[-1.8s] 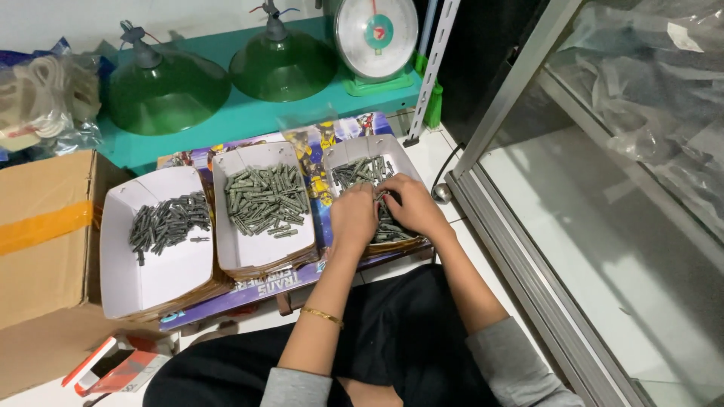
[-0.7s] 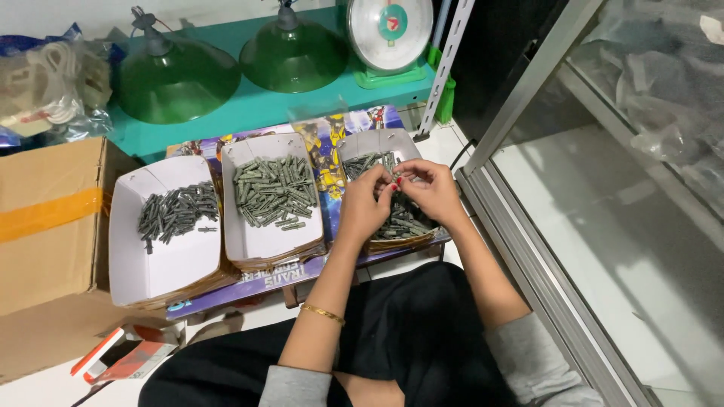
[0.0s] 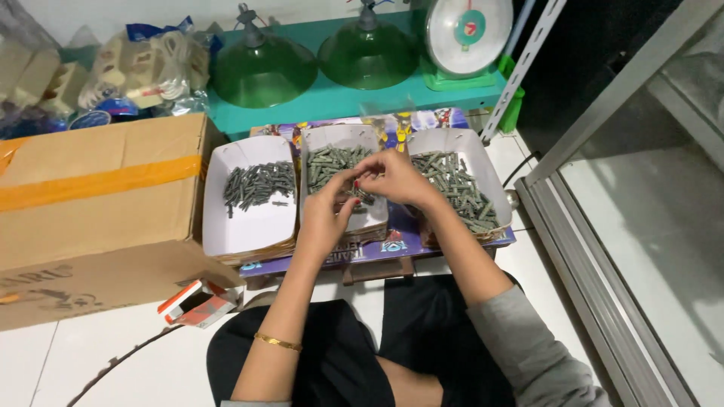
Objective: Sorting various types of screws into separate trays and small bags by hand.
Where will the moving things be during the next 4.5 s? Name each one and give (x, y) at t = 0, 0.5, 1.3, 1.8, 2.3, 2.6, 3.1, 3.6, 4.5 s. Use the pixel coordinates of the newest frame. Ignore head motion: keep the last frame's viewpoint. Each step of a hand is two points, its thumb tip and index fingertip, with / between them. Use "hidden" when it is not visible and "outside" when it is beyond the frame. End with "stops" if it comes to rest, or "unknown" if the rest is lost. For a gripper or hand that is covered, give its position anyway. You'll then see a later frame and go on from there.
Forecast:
green wall plug: (353, 185) (349, 195) (350, 192) (349, 196) (347, 198) (346, 198) (347, 198) (347, 199) hidden
left hand: (354, 201)/(355, 169) (348, 208)/(348, 179) (348, 195)/(347, 190) (348, 195)/(348, 190) (344, 195)/(345, 193) (341, 195)/(343, 196) (342, 192)/(344, 190) (341, 192)/(345, 191) (338, 180)/(343, 172)
right hand: (363, 185)/(354, 181) (351, 192)/(348, 187) (356, 199)/(350, 192) (353, 202)/(349, 191) (348, 208)/(346, 186) (355, 217)/(341, 182) (354, 215)/(349, 189) (354, 215)/(350, 191) (378, 183)/(366, 166)

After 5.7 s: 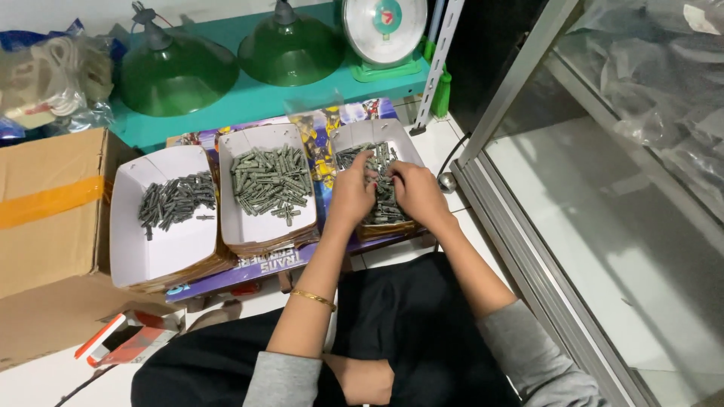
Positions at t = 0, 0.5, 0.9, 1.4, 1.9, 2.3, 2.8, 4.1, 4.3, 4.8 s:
green wall plug: hidden hidden (389, 175) (394, 169) (394, 171) (386, 172) (313, 177) (278, 198) stops
left hand: (371, 187)/(372, 155) (376, 178)/(382, 174) (384, 185)/(385, 167) (383, 180)/(384, 175) (387, 184)/(384, 179) (382, 182)/(382, 177) (308, 178)/(311, 170) (273, 203)/(275, 197) (271, 202)/(274, 195) (270, 202)/(270, 201)
right hand: (397, 179)/(387, 176) (407, 172)/(387, 169) (409, 172)/(388, 167) (405, 163)/(400, 155) (401, 165)/(400, 152) (387, 169)/(388, 154) (319, 185)/(315, 173) (285, 203)/(277, 192) (284, 202)/(282, 190) (292, 196)/(277, 179)

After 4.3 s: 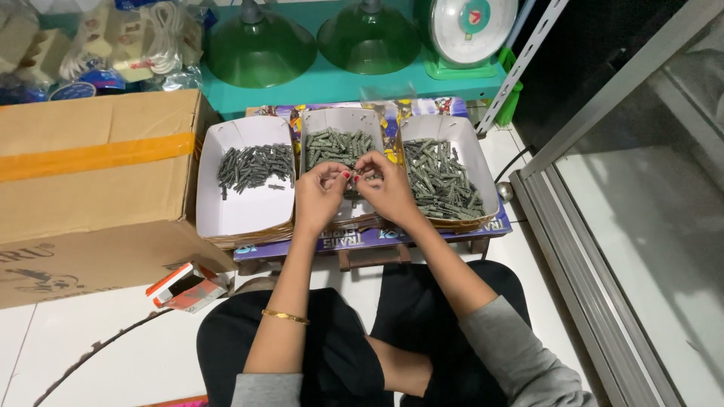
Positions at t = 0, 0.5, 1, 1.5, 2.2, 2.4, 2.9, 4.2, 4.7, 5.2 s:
left hand: (344, 178)/(347, 172) (341, 178)/(341, 177) (352, 160)/(358, 150) (466, 148)/(432, 142) (428, 139)/(450, 149) (414, 139)/(440, 141) (409, 137)/(426, 130) (400, 139)/(417, 130) stops
right hand: (356, 179)/(356, 168) (364, 175)/(354, 156) (423, 180)/(430, 151) (445, 227)/(442, 176) (454, 187)/(446, 163) (458, 174)/(448, 150) (442, 198)/(436, 164) (443, 206)/(428, 176) (439, 164)/(438, 144) (472, 170)/(452, 161)

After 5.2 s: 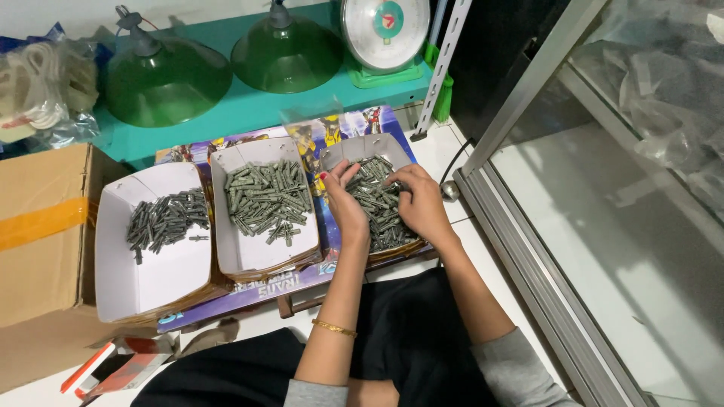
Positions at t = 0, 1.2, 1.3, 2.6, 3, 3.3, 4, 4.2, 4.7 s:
dark grey wall plug: hidden (383, 213) (384, 213) (377, 187) (262, 227) (180, 255) (151, 259) (160, 254) (188, 243)
left hand: (324, 174)/(348, 158) (311, 178)/(344, 157) (310, 179)/(344, 158) (375, 189)/(374, 179) (262, 228)/(262, 218) (178, 255)/(178, 246) (145, 260)/(143, 252) (157, 258)/(156, 250) (173, 246)/(179, 243)
right hand: (408, 193)/(385, 187) (382, 226)/(384, 217) (384, 221)/(387, 217) (374, 200)/(373, 169) (265, 240)/(254, 212) (181, 269)/(170, 238) (148, 274)/(146, 246) (165, 268)/(146, 243) (192, 255)/(172, 228)

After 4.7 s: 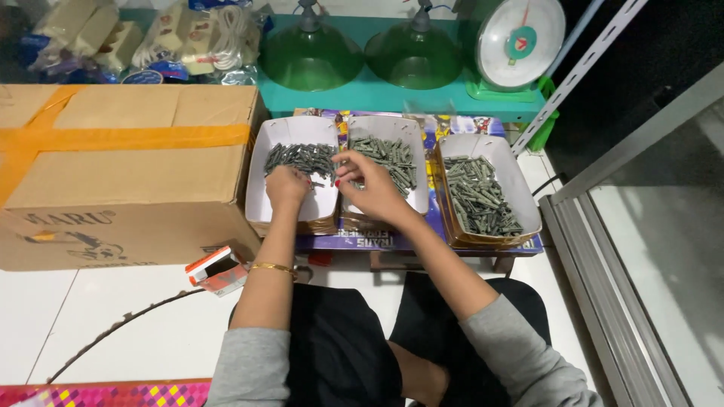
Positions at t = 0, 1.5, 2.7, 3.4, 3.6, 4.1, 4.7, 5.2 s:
green wall plug: hidden hidden (498, 179) (497, 182) (500, 179) (440, 164) (393, 178) (397, 179)
left hand: (299, 183)/(303, 182) (476, 198)/(481, 190) (496, 186)/(499, 173) (496, 185)/(499, 179) (498, 181)/(502, 176) (433, 164)/(437, 155) (388, 180)/(387, 174) (395, 183)/(393, 176)
right hand: (339, 185)/(331, 159) (498, 200)/(492, 187) (506, 190)/(499, 185) (501, 193)/(497, 184) (505, 189)/(501, 180) (451, 174)/(444, 161) (399, 189)/(390, 165) (395, 186)/(396, 169)

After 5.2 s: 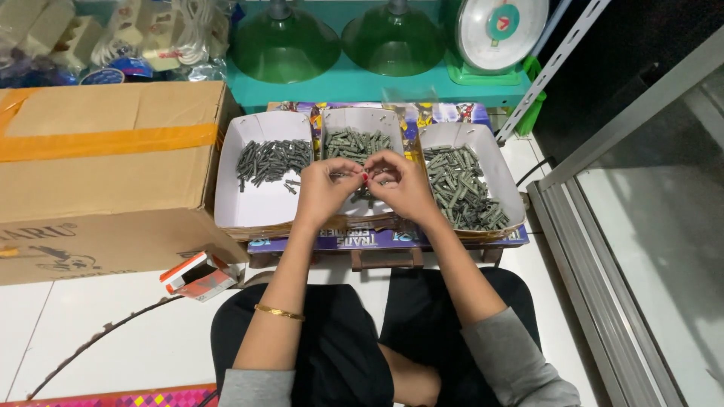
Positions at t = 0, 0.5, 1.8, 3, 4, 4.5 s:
green wall plug: hidden hidden hidden (468, 182) (400, 172) (365, 180)
left hand: (364, 179)/(362, 172) (362, 180)/(363, 173) (355, 166)/(365, 156) (465, 189)/(466, 179) (395, 175)/(393, 168) (361, 187)/(361, 179)
right hand: (365, 183)/(365, 164) (366, 184)/(370, 171) (393, 165)/(386, 156) (474, 193)/(470, 183) (404, 177)/(397, 155) (368, 186)/(364, 167)

